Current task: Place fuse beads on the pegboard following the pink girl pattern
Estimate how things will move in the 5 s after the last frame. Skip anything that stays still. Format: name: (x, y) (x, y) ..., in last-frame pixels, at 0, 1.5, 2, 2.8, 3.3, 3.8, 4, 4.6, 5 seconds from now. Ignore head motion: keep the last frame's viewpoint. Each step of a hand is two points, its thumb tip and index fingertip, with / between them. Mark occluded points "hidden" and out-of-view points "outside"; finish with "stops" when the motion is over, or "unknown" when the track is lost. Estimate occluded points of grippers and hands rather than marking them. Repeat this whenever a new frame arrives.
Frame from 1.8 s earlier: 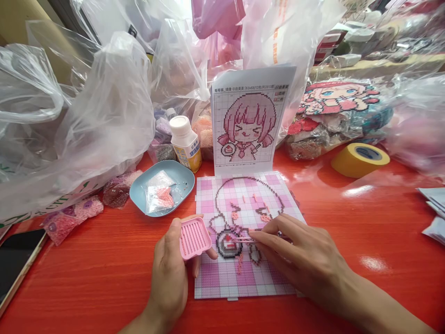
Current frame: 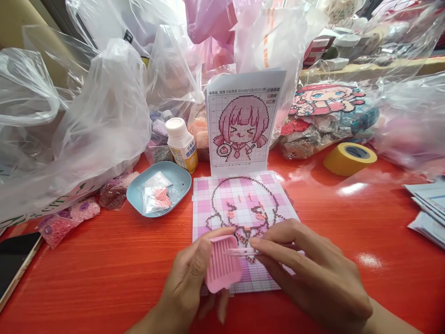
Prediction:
pink ridged bead tray: (222, 263) (190, 234) (189, 235) (190, 234) (190, 234) (204, 240) (218, 248) (231, 261) (219, 250)
pink tweezers: (253, 252) (249, 238) (250, 237) (249, 239) (249, 238) (249, 236) (252, 241) (248, 252) (253, 248)
left hand: (207, 234)/(230, 232) (180, 214)/(195, 244) (181, 213)/(194, 246) (180, 215)/(191, 252) (180, 215)/(194, 248) (189, 219)/(207, 217) (203, 226)/(222, 221) (215, 241)/(238, 228) (202, 229)/(222, 223)
right hand: (266, 246)/(251, 245) (256, 239)/(246, 235) (255, 237)/(246, 235) (257, 239)/(244, 236) (255, 239)/(245, 235) (263, 237)/(251, 231) (266, 239)/(250, 235) (263, 247)/(244, 247) (267, 244)/(250, 241)

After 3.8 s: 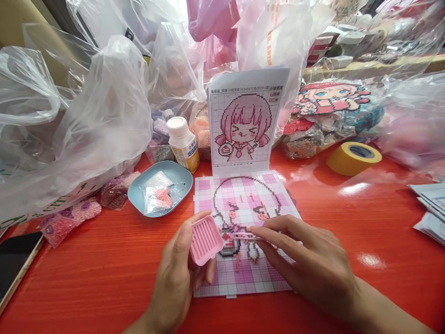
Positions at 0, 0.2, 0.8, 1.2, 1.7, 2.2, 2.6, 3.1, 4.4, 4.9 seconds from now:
pink ridged bead tray: (206, 240) (221, 248) (234, 262) (221, 250) (190, 236) (191, 237) (192, 237) (193, 237) (232, 263) (235, 267)
pink tweezers: (252, 237) (256, 242) (251, 253) (256, 249) (252, 239) (252, 238) (251, 239) (251, 238) (253, 251) (254, 255)
left hand: (191, 219)/(209, 217) (205, 226)/(224, 221) (218, 241)/(240, 228) (205, 229)/(224, 223) (178, 214)/(200, 238) (182, 216)/(194, 250) (182, 215)/(196, 244) (181, 216)/(196, 246) (215, 243)/(240, 232) (218, 250)/(243, 234)
right hand: (267, 238)/(254, 232) (269, 240)/(254, 235) (266, 248)/(247, 248) (270, 245)/(254, 242) (260, 240)/(250, 237) (263, 240)/(249, 237) (260, 240)/(248, 238) (261, 238)/(248, 237) (268, 247)/(249, 242) (270, 250)/(251, 247)

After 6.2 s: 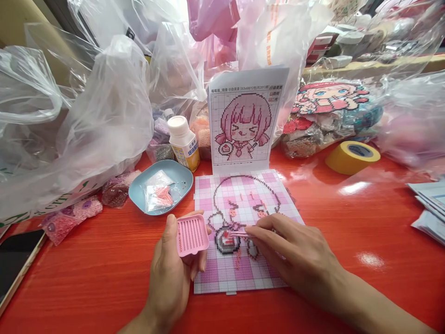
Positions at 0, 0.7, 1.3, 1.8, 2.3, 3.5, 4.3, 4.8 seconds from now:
pink ridged bead tray: (192, 235) (192, 235) (202, 238) (233, 261) (235, 264) (189, 234) stops
pink tweezers: (250, 234) (249, 237) (251, 234) (252, 252) (249, 252) (248, 236) (248, 230) (247, 232)
left hand: (179, 213)/(205, 226) (180, 214)/(206, 230) (186, 218)/(212, 221) (215, 240)/(238, 227) (217, 242)/(241, 228) (175, 214)/(203, 226) (183, 216)/(201, 233) (179, 214)/(204, 230)
right hand: (260, 236)/(248, 234) (260, 239)/(245, 235) (263, 237)/(249, 230) (266, 248)/(248, 245) (264, 250)/(245, 245) (258, 239)/(247, 236) (257, 234)/(243, 229) (258, 233)/(243, 228)

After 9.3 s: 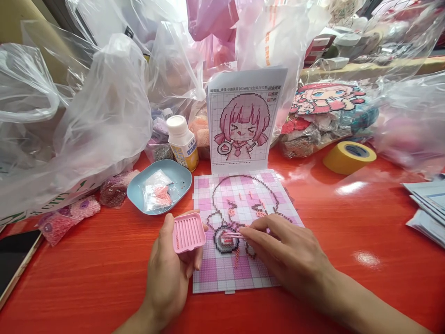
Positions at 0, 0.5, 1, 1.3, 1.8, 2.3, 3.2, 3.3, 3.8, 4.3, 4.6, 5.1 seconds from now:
pink ridged bead tray: (188, 233) (189, 233) (190, 233) (190, 233) (193, 232) (198, 234) (217, 244) (222, 248) (228, 254) (228, 252) (229, 252) (187, 232)
pink tweezers: (245, 236) (244, 236) (244, 236) (243, 237) (247, 234) (250, 238) (255, 246) (253, 248) (249, 258) (248, 255) (247, 256) (251, 236)
left hand: (174, 213)/(205, 225) (176, 214)/(204, 227) (182, 214)/(205, 226) (182, 213)/(202, 228) (182, 212)/(203, 230) (189, 219)/(203, 208) (201, 226)/(221, 214) (207, 231)/(227, 217) (211, 237)/(231, 220) (213, 234)/(233, 220) (212, 235)/(230, 221) (172, 211)/(199, 217)
right hand: (257, 238)/(242, 234) (257, 238)/(243, 236) (257, 238)/(240, 233) (256, 238)/(238, 233) (256, 237)/(242, 230) (259, 241)/(246, 232) (263, 248)/(251, 240) (262, 250)/(248, 241) (259, 259)/(244, 254) (260, 256)/(246, 252) (258, 254)/(245, 252) (263, 239)/(253, 233)

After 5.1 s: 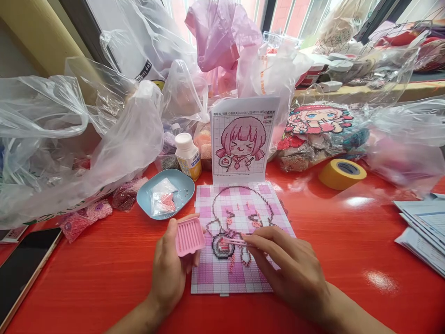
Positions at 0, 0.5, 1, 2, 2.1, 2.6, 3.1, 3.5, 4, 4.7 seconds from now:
pink ridged bead tray: (189, 237) (187, 234) (189, 234) (190, 234) (190, 234) (191, 236) (212, 248) (220, 254) (222, 255) (190, 237)
pink tweezers: (245, 243) (244, 243) (240, 243) (238, 243) (238, 242) (241, 241) (245, 246) (238, 252) (235, 258) (244, 239)
left hand: (178, 217)/(200, 224) (177, 217)/(195, 223) (176, 216)/(197, 223) (177, 216)/(197, 227) (177, 217)/(197, 227) (180, 217)/(199, 224) (201, 227)/(216, 221) (205, 236)/(225, 225) (207, 238)/(227, 229) (178, 217)/(196, 217)
right hand: (255, 246)/(246, 240) (250, 245)/(242, 242) (247, 246)/(237, 244) (246, 246)/(235, 242) (246, 246)/(235, 241) (247, 244)/(237, 237) (252, 248)/(241, 242) (251, 253)/(235, 244) (252, 258)/(234, 255) (253, 243)/(243, 238)

